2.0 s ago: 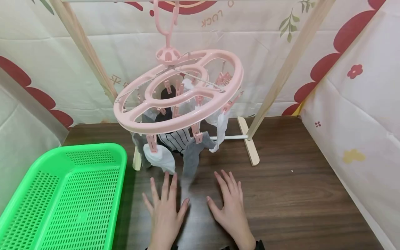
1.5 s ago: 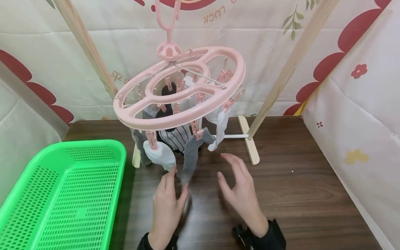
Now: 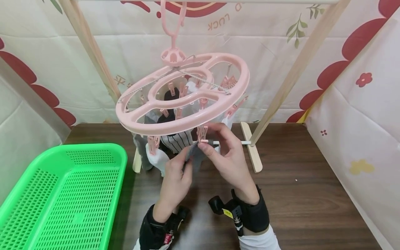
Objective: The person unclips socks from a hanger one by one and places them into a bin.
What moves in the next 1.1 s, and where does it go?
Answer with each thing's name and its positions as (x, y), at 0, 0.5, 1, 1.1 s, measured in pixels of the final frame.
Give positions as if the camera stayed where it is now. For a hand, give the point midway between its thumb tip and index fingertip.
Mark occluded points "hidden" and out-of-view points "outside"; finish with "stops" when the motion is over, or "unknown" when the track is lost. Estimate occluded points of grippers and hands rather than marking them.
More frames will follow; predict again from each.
gray sock: (196, 156) (196, 157) (184, 164) (181, 166)
left hand: (201, 152) (195, 154) (182, 156) (179, 157)
right hand: (207, 135) (215, 133) (224, 128) (226, 127)

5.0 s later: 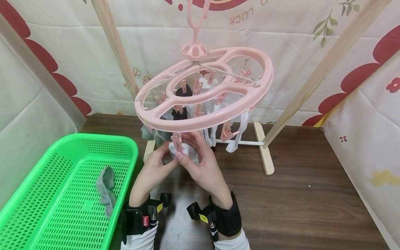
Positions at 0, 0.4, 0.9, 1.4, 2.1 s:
white sock: (185, 153) (186, 155) (185, 161) (180, 163) (171, 168)
left hand: (187, 151) (188, 155) (190, 159) (183, 155) (175, 159)
right hand: (186, 141) (186, 141) (190, 141) (205, 136) (216, 132)

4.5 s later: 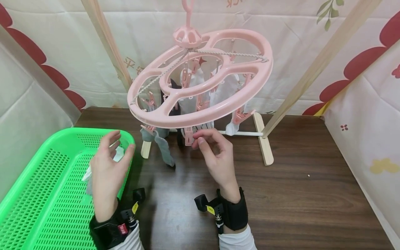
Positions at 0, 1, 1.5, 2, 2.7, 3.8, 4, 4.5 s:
pink round clip hanger: (200, 76) (200, 76) (204, 76) (211, 73) (204, 74) stops
gray sock: (162, 147) (163, 146) (173, 149) (186, 155) (200, 162) (187, 164) (180, 167) (167, 171)
left hand: (133, 138) (163, 143) (174, 145) (192, 153) (204, 161) (187, 161) (183, 160) (169, 159)
right hand: (203, 137) (185, 144) (184, 139) (190, 137) (202, 138) (221, 136) (226, 133) (240, 127)

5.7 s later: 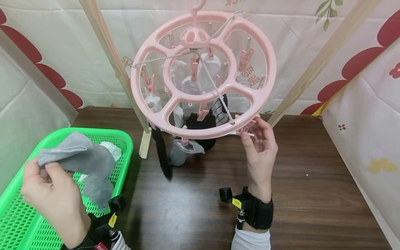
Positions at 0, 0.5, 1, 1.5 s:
gray sock: (81, 156) (85, 200) stops
left hand: (60, 156) (64, 149) (117, 139) (126, 139)
right hand: (253, 125) (250, 124) (229, 131) (202, 136)

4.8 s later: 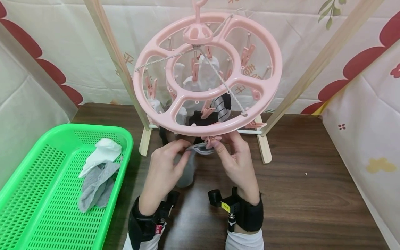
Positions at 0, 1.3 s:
gray sock: (189, 164) (148, 157)
left hand: (198, 150) (140, 142)
right hand: (218, 133) (256, 120)

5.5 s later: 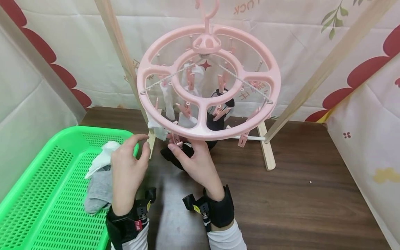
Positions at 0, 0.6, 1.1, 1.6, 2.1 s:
black sock: (175, 156) (180, 164) (177, 165) (168, 161) (155, 157)
left hand: (154, 140) (180, 153) (179, 155) (171, 152) (151, 147)
right hand: (176, 139) (181, 141) (184, 143) (196, 140) (206, 135)

